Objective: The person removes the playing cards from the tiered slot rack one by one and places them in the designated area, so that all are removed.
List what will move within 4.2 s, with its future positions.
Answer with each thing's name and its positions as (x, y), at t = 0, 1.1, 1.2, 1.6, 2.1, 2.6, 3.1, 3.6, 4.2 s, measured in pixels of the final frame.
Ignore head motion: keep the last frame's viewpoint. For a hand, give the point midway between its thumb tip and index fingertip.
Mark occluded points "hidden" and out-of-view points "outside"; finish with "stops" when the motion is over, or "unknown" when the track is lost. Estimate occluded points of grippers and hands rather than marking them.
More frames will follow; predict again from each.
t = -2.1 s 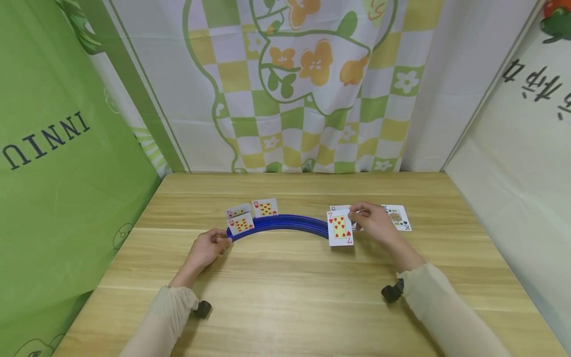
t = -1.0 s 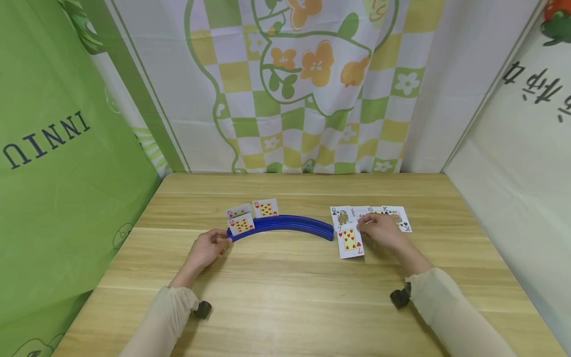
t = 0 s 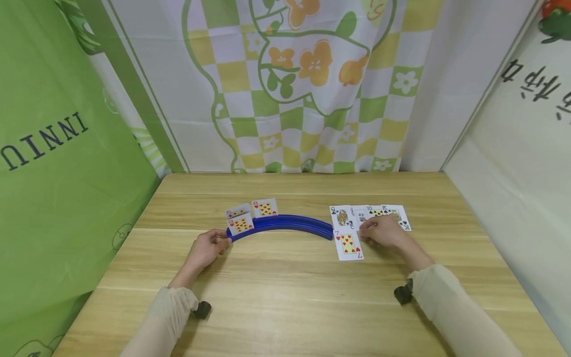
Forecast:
right hand: (363, 231) (353, 218) (352, 217) (345, 214) (338, 212) (331, 208) (323, 207) (314, 207) (304, 206)

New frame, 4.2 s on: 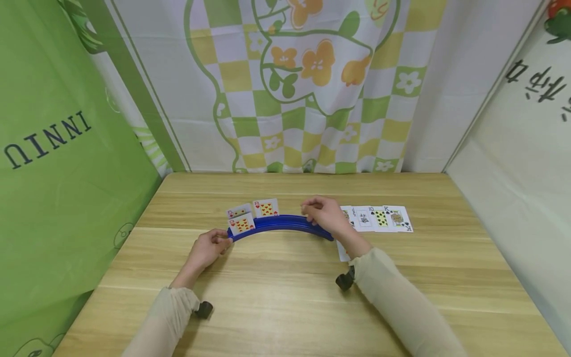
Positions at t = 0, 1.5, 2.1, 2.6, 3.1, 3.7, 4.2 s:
eight of hearts playing card: (267, 209) (267, 209) (267, 209) (267, 208) (271, 204) (279, 208) (288, 209)
right hand: (305, 206) (287, 202) (280, 202) (279, 200) (284, 194) (291, 194) (300, 195)

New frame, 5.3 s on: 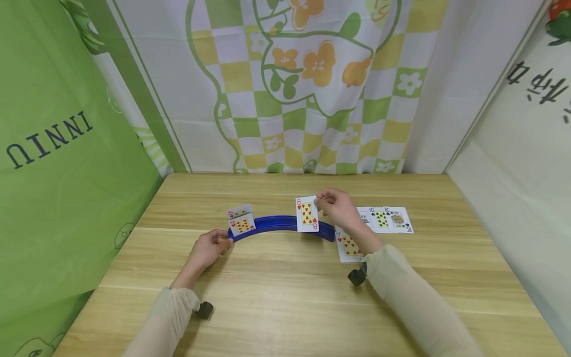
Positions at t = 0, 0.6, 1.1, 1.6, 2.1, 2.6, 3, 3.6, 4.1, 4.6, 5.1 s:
eight of hearts playing card: (307, 214) (316, 216) (324, 217) (335, 219) (347, 222) (358, 226) (363, 229) (370, 235) (372, 240) stops
right hand: (319, 200) (329, 201) (337, 203) (348, 205) (360, 207) (371, 210) (377, 213) (382, 219) (383, 224) (384, 229) (385, 230)

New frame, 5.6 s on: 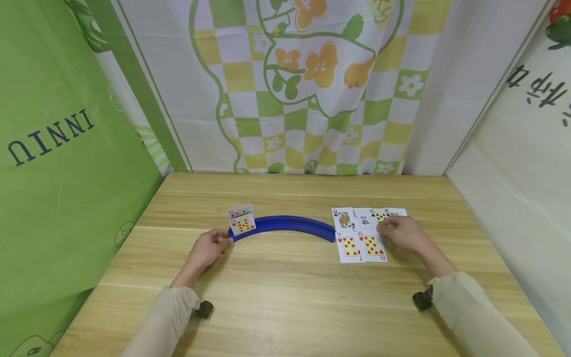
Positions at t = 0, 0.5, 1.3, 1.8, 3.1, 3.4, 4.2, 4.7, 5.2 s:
right hand: (380, 227) (373, 223) (357, 218) (348, 218) (322, 212) (316, 213) (300, 213) (292, 213) (283, 214)

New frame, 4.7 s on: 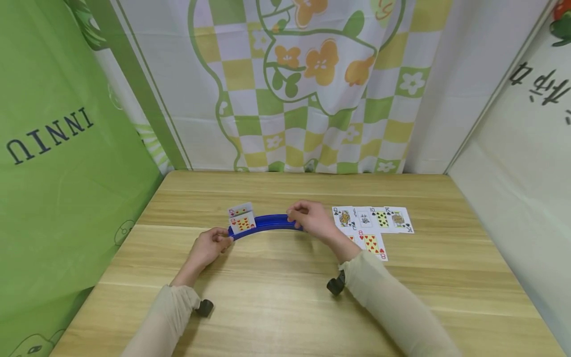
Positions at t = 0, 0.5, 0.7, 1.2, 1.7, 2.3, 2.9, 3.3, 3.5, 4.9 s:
nine of hearts playing card: (244, 223) (244, 223) (244, 223) (244, 223) (244, 223) (244, 223) (244, 225) (246, 223) (247, 225) (278, 224)
right hand: (292, 212) (283, 213) (279, 213) (271, 214) (264, 214) (257, 213) (256, 216) (259, 214) (260, 213) (288, 207)

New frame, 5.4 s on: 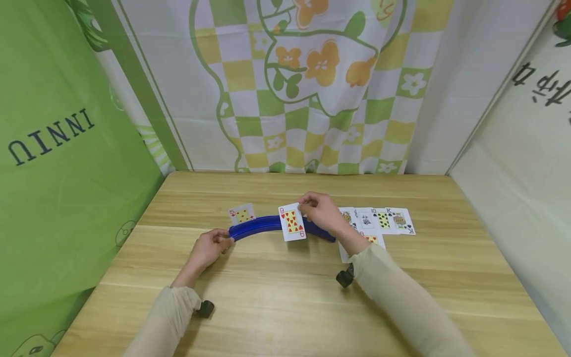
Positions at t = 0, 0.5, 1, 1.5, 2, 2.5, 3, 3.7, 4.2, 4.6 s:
nine of hearts playing card: (292, 222) (306, 220) (316, 220) (326, 221) (337, 222) (350, 224) (363, 227) (382, 232) (391, 237) (394, 241)
right hand: (302, 205) (316, 204) (327, 204) (338, 205) (349, 205) (362, 207) (376, 211) (395, 216) (403, 220) (405, 224)

